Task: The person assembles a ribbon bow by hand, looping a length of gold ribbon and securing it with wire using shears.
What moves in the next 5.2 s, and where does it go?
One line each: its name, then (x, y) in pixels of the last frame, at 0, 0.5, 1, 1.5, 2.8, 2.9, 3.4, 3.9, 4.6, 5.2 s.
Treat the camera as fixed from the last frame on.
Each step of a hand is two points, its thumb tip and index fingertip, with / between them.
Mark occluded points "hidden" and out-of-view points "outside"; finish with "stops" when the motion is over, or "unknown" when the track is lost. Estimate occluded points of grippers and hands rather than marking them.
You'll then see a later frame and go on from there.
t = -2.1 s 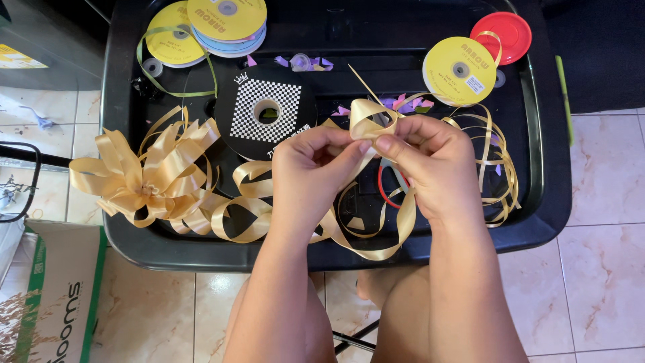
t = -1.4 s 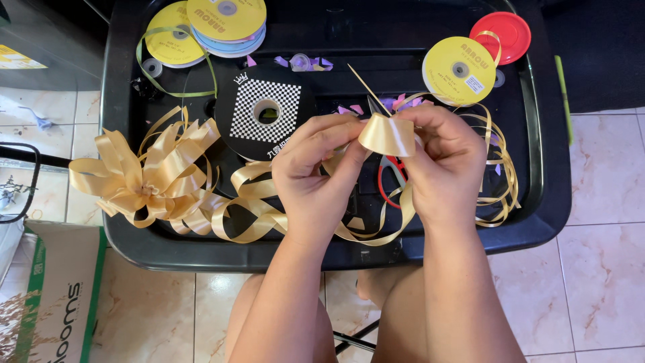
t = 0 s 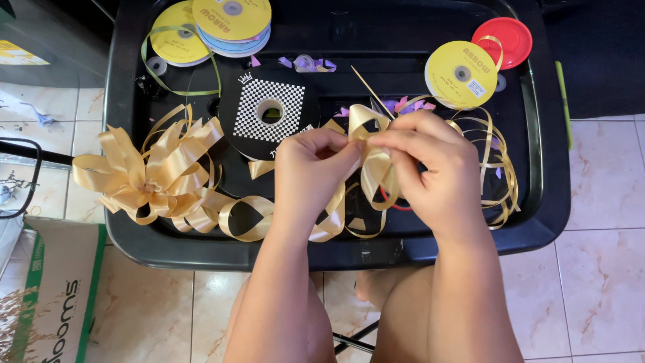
gold satin ribbon length looped into a bow: (371, 149) (371, 168) (412, 206) (367, 120) (384, 134) (384, 134) (383, 139) (381, 131) (372, 133) (377, 129)
left hand: (360, 144)/(361, 158) (364, 171)/(349, 184) (402, 204)/(401, 194) (368, 130)/(365, 135) (383, 141)/(389, 131) (381, 144)/(391, 139) (379, 147)/(387, 145) (374, 143)/(367, 154) (377, 127)/(375, 129) (378, 135)/(385, 123)
right hand: (394, 140)/(370, 140) (385, 155)/(371, 153) (423, 118)/(422, 111) (385, 135)/(389, 101) (399, 153)/(437, 168) (394, 151)/(435, 169) (389, 156)/(397, 148) (390, 141)/(408, 141) (396, 155)/(397, 162) (390, 145)/(411, 151)

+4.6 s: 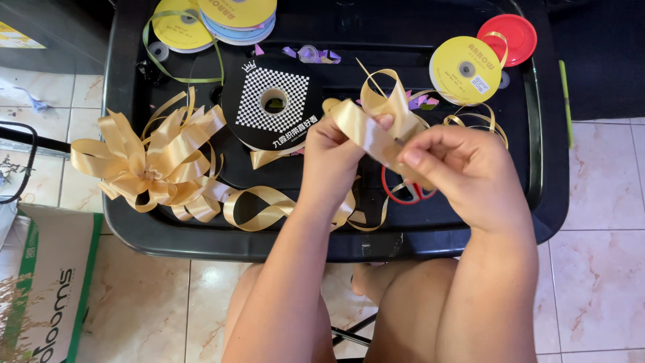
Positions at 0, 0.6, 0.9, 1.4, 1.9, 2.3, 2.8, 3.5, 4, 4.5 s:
gold satin ribbon length looped into a bow: (381, 129) (387, 125) (393, 134) (394, 133) (394, 133) (433, 144) (432, 144) (404, 143) (392, 131) (387, 136)
left hand: (388, 122)/(385, 125) (387, 132)/(395, 119) (390, 144)/(399, 138) (384, 140)/(392, 137) (380, 134)/(391, 126) (312, 98)/(320, 92) (379, 112)/(382, 92) (352, 126)/(354, 147) (359, 130)/(368, 137) (370, 135)/(381, 143)
right hand: (405, 152)/(405, 159) (400, 141)/(421, 148) (395, 151)/(403, 126) (396, 148)/(405, 139) (399, 148)/(405, 135) (459, 161)/(447, 135) (454, 160)/(442, 142) (419, 156)/(410, 144) (398, 135)/(414, 137) (397, 150)/(401, 140)

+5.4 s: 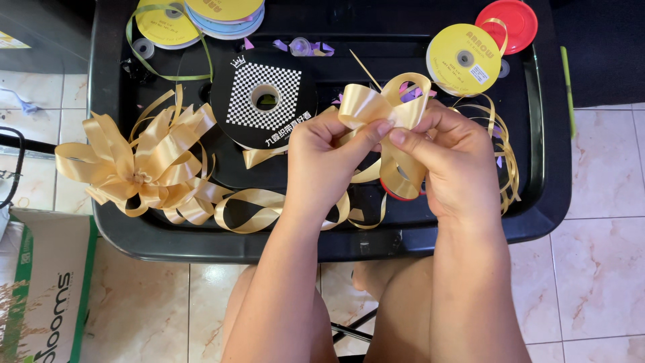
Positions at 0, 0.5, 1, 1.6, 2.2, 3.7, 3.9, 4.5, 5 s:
gold satin ribbon length looped into a bow: (386, 121) (387, 121) (388, 129) (377, 149) (291, 98) (373, 121) (371, 145) (375, 202) (371, 189)
left hand: (386, 125)/(383, 130) (383, 121)/(378, 115) (384, 137)/(378, 134) (371, 156)/(360, 156) (283, 100)/(287, 96) (366, 126)/(367, 128) (363, 152)/(368, 143) (371, 198)/(373, 194) (369, 182)/(341, 195)
right hand: (393, 133)/(410, 137) (389, 131)/(408, 132) (400, 131)/(437, 97) (395, 156)/(393, 121) (488, 118)/(527, 104) (369, 129)/(409, 114) (435, 113)/(463, 116) (384, 207)/(381, 197) (380, 193)/(378, 193)

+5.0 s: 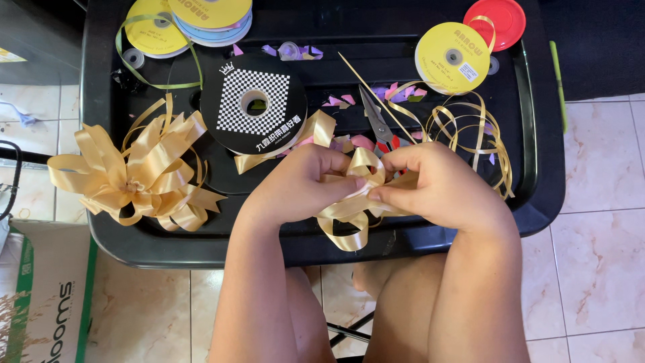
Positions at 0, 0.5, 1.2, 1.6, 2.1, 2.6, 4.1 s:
gold satin ribbon length looped into a bow: (363, 190) (364, 192) (369, 203) (378, 155) (427, 150) (372, 145) (367, 131)
left hand: (361, 183)/(333, 197) (360, 185)/(337, 198) (360, 202)/(338, 203) (359, 161)/(336, 89) (303, 121)/(309, 92) (330, 113)/(335, 146) (381, 139)/(356, 146)
right hand: (372, 193)/(370, 193) (371, 191)/(364, 188) (371, 208)/(372, 207) (398, 157)/(385, 134) (455, 149)/(436, 119) (386, 145)/(375, 124) (374, 135)/(381, 136)

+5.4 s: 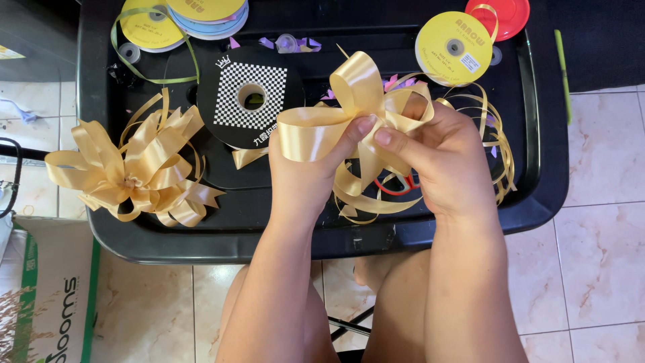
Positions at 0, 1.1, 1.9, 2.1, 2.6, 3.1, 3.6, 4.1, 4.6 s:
gold satin ribbon length looped into a bow: (369, 123) (376, 155) (364, 163) (348, 144) (340, 103) (358, 114) (361, 147) (370, 158) (368, 158)
left hand: (367, 119)/(349, 126) (371, 161)/(367, 157) (347, 167)/(341, 163) (334, 143)/(326, 145) (321, 112)/(318, 122) (353, 126)/(349, 135) (346, 146)/(343, 152) (363, 159)/(361, 157) (359, 149)/(347, 172)
right hand: (375, 131)/(389, 127) (388, 163)/(386, 109) (411, 160)/(417, 157) (433, 148)/(439, 149) (378, 133)/(383, 121) (363, 122)/(386, 121) (415, 104)/(451, 81) (369, 172)/(376, 97) (367, 169)/(377, 99)

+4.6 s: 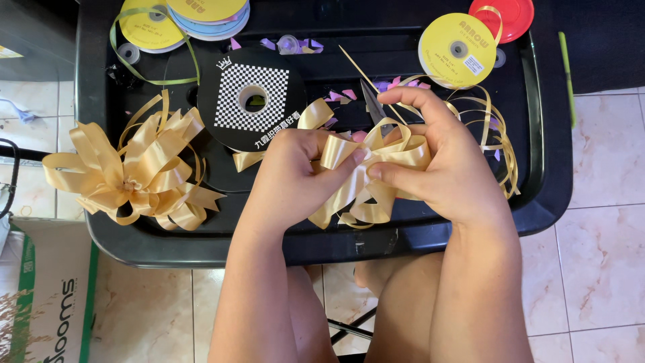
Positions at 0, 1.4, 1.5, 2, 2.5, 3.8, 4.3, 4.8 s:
gold satin ribbon length looped into a bow: (371, 161) (411, 144) (416, 142) (416, 153) (397, 140) (379, 125) (365, 125) (365, 118)
left hand: (361, 152)/(350, 175) (309, 163)/(332, 86) (300, 145)/(316, 105) (271, 90)/(238, 134) (286, 101)/(302, 94) (318, 145)/(317, 166) (362, 184)/(350, 126) (369, 124)/(370, 116)
right hand: (370, 173)/(380, 102) (426, 148)/(420, 123) (437, 147)/(427, 133) (447, 154)/(422, 126) (417, 144)/(400, 123) (401, 132)/(397, 110) (385, 133)/(385, 113) (382, 129)/(379, 107)

